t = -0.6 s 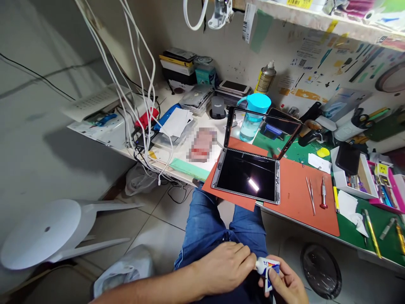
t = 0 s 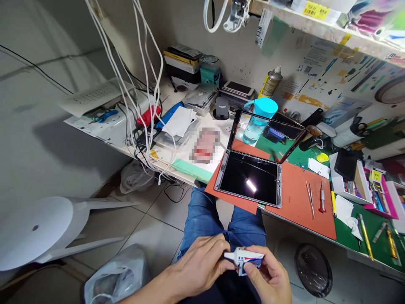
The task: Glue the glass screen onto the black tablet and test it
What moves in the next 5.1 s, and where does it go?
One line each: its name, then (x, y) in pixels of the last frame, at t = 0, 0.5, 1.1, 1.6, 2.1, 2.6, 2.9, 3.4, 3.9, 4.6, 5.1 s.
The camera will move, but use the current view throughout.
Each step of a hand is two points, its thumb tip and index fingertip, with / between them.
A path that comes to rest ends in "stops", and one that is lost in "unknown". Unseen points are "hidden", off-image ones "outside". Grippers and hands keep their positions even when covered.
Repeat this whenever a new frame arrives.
white and blue glue tube: (247, 259) (218, 211) (232, 159) (230, 149) (230, 149) stops
small white glue cap: hidden (201, 204) (196, 168) (202, 169) (201, 173) (202, 178) stops
left hand: (229, 259)/(226, 262) (199, 203)/(200, 213) (193, 165)/(197, 172) (199, 166)/(201, 174) (199, 170)/(200, 176) (197, 173)/(200, 180) (195, 174)/(199, 179) (195, 175)/(198, 181) (194, 175)/(199, 180) (196, 171)/(199, 177) (195, 172)/(199, 179)
right hand: (245, 261)/(244, 251) (217, 215)/(218, 206) (230, 167)/(232, 153) (230, 155)/(229, 145) (229, 154)/(228, 145) stops

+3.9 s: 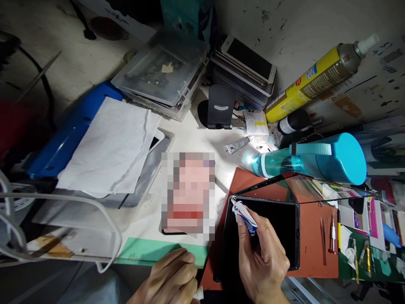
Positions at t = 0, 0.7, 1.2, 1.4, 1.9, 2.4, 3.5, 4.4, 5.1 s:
white and blue glue tube: (245, 215) (244, 219) (244, 221) (244, 223) (244, 226) (244, 230) (244, 237) (243, 245) (242, 250)
left hand: (181, 279)/(195, 297) (184, 277)/(195, 299) (182, 276)/(194, 299) (185, 279)/(196, 297) (192, 277)/(199, 296) (193, 286)/(199, 298) (192, 285)/(195, 297) (191, 288)/(196, 298) (192, 284)/(198, 299)
right hand: (243, 220)/(242, 212) (241, 222)/(242, 214) (241, 224)/(242, 217) (242, 225)/(241, 218) (241, 228)/(241, 221) (241, 232)/(241, 223) (241, 241)/(243, 231) (241, 250)/(241, 239) (240, 256)/(240, 244)

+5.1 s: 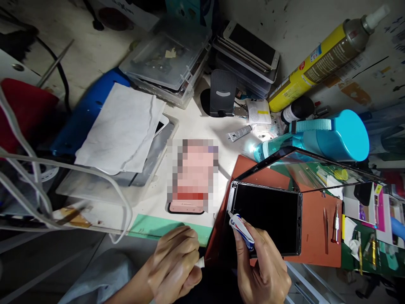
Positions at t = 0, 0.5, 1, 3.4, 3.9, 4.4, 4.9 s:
white and blue glue tube: (242, 230) (242, 232) (242, 234) (240, 248) (239, 251) (239, 256) (238, 261)
right hand: (240, 235)/(241, 223) (240, 237)/(239, 227) (240, 239)/(240, 229) (239, 252)/(239, 241) (239, 256)/(239, 246) (238, 260)/(239, 250) (238, 263)/(238, 255)

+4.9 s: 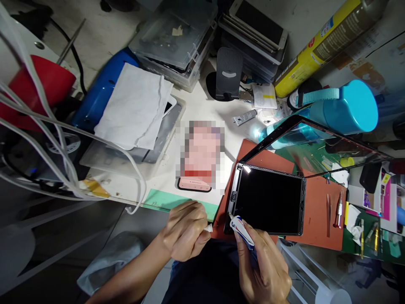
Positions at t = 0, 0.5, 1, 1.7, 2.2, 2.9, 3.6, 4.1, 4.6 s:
white and blue glue tube: (242, 231) (241, 235) (241, 240) (241, 245) (240, 248) (240, 251) (241, 256) (243, 256) (245, 256)
right hand: (242, 235)/(242, 225) (242, 239)/(242, 229) (242, 244)/(242, 234) (241, 249)/(241, 241) (241, 250)/(241, 243) (241, 254)/(241, 246) (241, 258)/(242, 250) (244, 259)/(245, 252) (246, 260)/(246, 253)

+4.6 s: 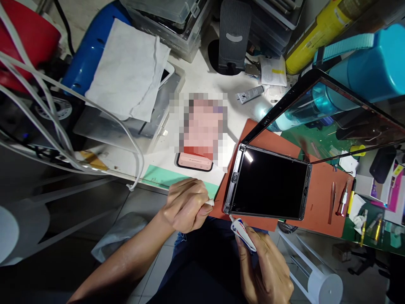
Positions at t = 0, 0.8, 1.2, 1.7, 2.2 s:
white and blue glue tube: (243, 234) (248, 233) (250, 233) (254, 233) (257, 232)
right hand: (244, 238)/(245, 230) (247, 238)/(250, 230) (250, 237)/(251, 229) (253, 238)/(255, 229) (257, 239)/(261, 229)

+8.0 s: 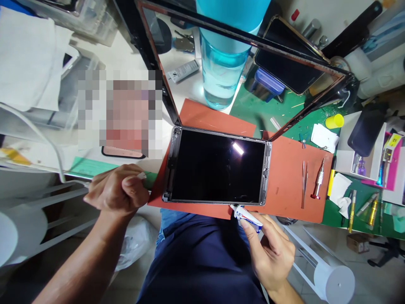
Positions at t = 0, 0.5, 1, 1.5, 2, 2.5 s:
white and blue glue tube: (248, 218) (252, 218) (256, 218) (260, 218) (264, 219) (267, 218)
left hand: (131, 175)/(131, 178) (131, 173)/(143, 178) (127, 174)/(144, 177) (128, 172)/(144, 178) (127, 172)/(143, 172) (127, 170)/(140, 172)
right hand: (249, 223)/(247, 215) (253, 223)/(252, 214) (256, 223)/(256, 214) (260, 223)/(259, 214) (264, 222)/(264, 214) (266, 222)/(266, 214)

